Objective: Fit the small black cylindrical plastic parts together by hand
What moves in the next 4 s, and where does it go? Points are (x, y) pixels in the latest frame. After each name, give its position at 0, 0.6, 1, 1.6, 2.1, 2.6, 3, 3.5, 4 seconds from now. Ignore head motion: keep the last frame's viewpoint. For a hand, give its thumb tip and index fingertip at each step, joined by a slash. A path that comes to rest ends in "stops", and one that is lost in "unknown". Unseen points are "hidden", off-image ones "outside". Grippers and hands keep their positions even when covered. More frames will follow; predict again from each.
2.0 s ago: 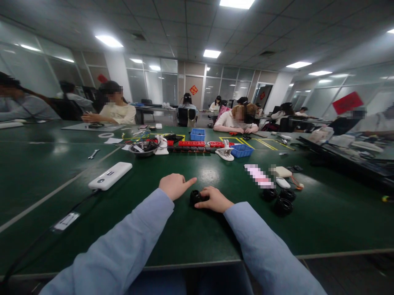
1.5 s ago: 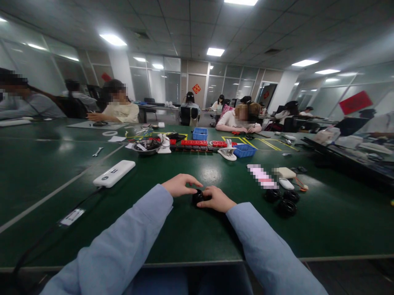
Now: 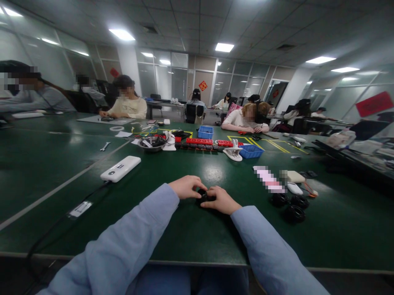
left hand: (200, 198)/(207, 192) (202, 198)/(203, 190) (215, 191)/(195, 188) (201, 199)/(211, 193) (200, 199)/(210, 195) (200, 199)/(209, 194) (200, 200)/(208, 194) (209, 198)/(196, 192) (201, 194)/(207, 185)

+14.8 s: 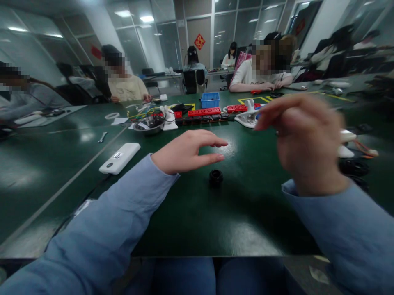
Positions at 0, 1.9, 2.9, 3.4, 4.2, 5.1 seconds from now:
left hand: (227, 156)/(229, 147) (234, 171)/(208, 167) (213, 186)/(226, 178) (213, 187)/(225, 178) (216, 188)/(222, 177) (220, 174)/(221, 163)
right hand: (266, 120)/(249, 119) (218, 191)/(218, 183) (219, 195)/(212, 179) (220, 196)/(213, 181) (219, 195)/(215, 182) (220, 190)/(221, 179)

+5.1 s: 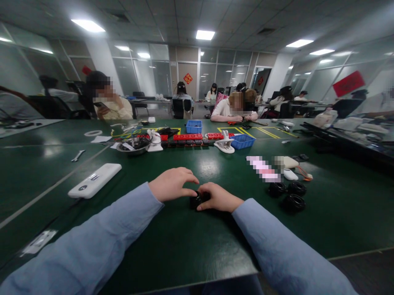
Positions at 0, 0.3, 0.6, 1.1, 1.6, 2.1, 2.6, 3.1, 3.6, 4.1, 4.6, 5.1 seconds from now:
left hand: (196, 195)/(198, 186) (193, 199)/(203, 192) (195, 201)/(203, 195) (196, 200)/(203, 193) (202, 200)/(195, 193) (206, 193)/(201, 185) (196, 199)/(205, 193) (195, 200)/(204, 193) (195, 200)/(204, 192) (195, 200)/(204, 193) (200, 202)/(198, 192) (209, 189)/(187, 187)

